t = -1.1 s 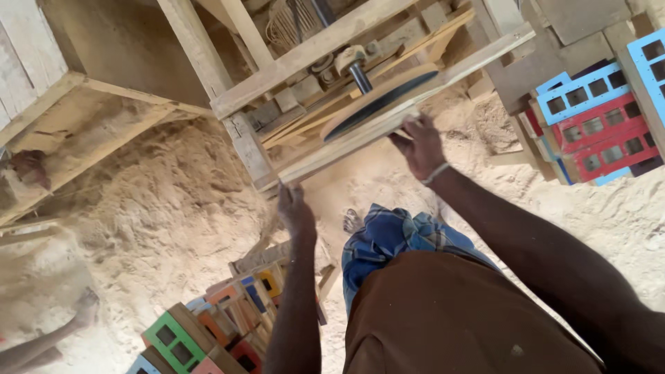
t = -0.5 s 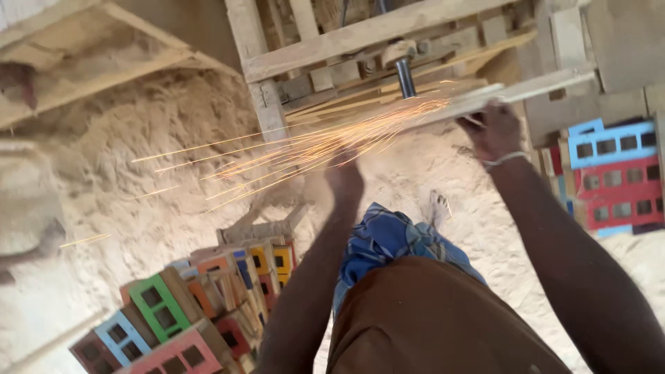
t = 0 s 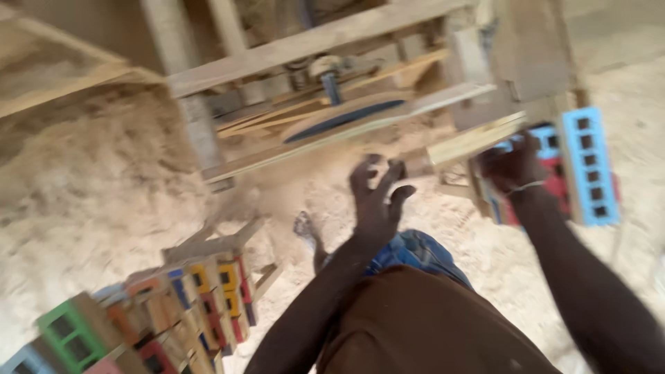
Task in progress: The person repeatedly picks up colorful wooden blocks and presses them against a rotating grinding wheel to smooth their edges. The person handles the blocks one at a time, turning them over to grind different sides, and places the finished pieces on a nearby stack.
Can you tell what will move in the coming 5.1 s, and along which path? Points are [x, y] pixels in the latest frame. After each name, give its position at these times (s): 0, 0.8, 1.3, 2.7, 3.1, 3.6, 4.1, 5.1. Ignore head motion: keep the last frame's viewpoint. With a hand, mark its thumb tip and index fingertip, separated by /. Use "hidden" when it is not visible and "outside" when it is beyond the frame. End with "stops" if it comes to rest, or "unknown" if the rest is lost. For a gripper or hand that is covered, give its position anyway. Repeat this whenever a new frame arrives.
red wooden block with square windows: [464, 144] [416, 197] [409, 195] [338, 144] [391, 126] [439, 184] [431, 216] [292, 161]
left hand: [409, 186]/[393, 160] [403, 231]/[377, 200] [332, 231]/[329, 215] [282, 171]/[286, 168] [333, 158]/[334, 158] [364, 216]/[367, 213] [430, 234]/[434, 202] [231, 184]/[236, 178]
right hand: [522, 124]/[493, 123] [464, 174]/[440, 171] [492, 171]/[480, 161] [400, 126]/[390, 134] [467, 114]/[459, 113] [512, 168]/[521, 137] [440, 234]/[460, 183] [341, 142]/[332, 142]

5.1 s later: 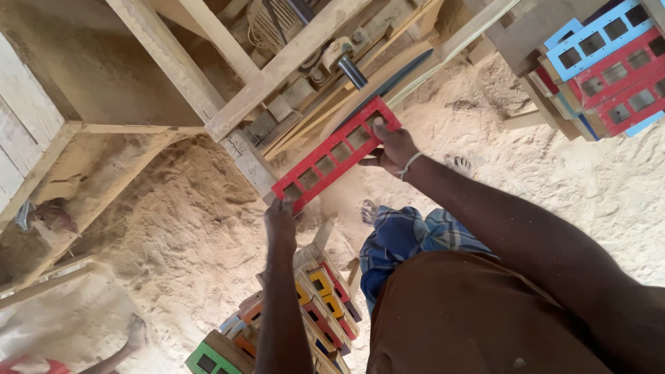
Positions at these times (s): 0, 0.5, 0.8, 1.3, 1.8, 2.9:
red wooden block with square windows: [336, 155] [407, 96] [447, 62] [526, 108] [629, 63] [393, 165]
left hand: [289, 197]/[292, 190] [353, 144]/[352, 138] [386, 116]/[387, 116] [447, 182]/[444, 153] [433, 234]/[418, 213] [336, 228]/[325, 207]
right hand: [377, 118]/[368, 122] [452, 49]/[442, 50] [496, 11]/[484, 19] [576, 70]/[544, 77] [597, 95]/[649, 51] [465, 121]/[447, 116]

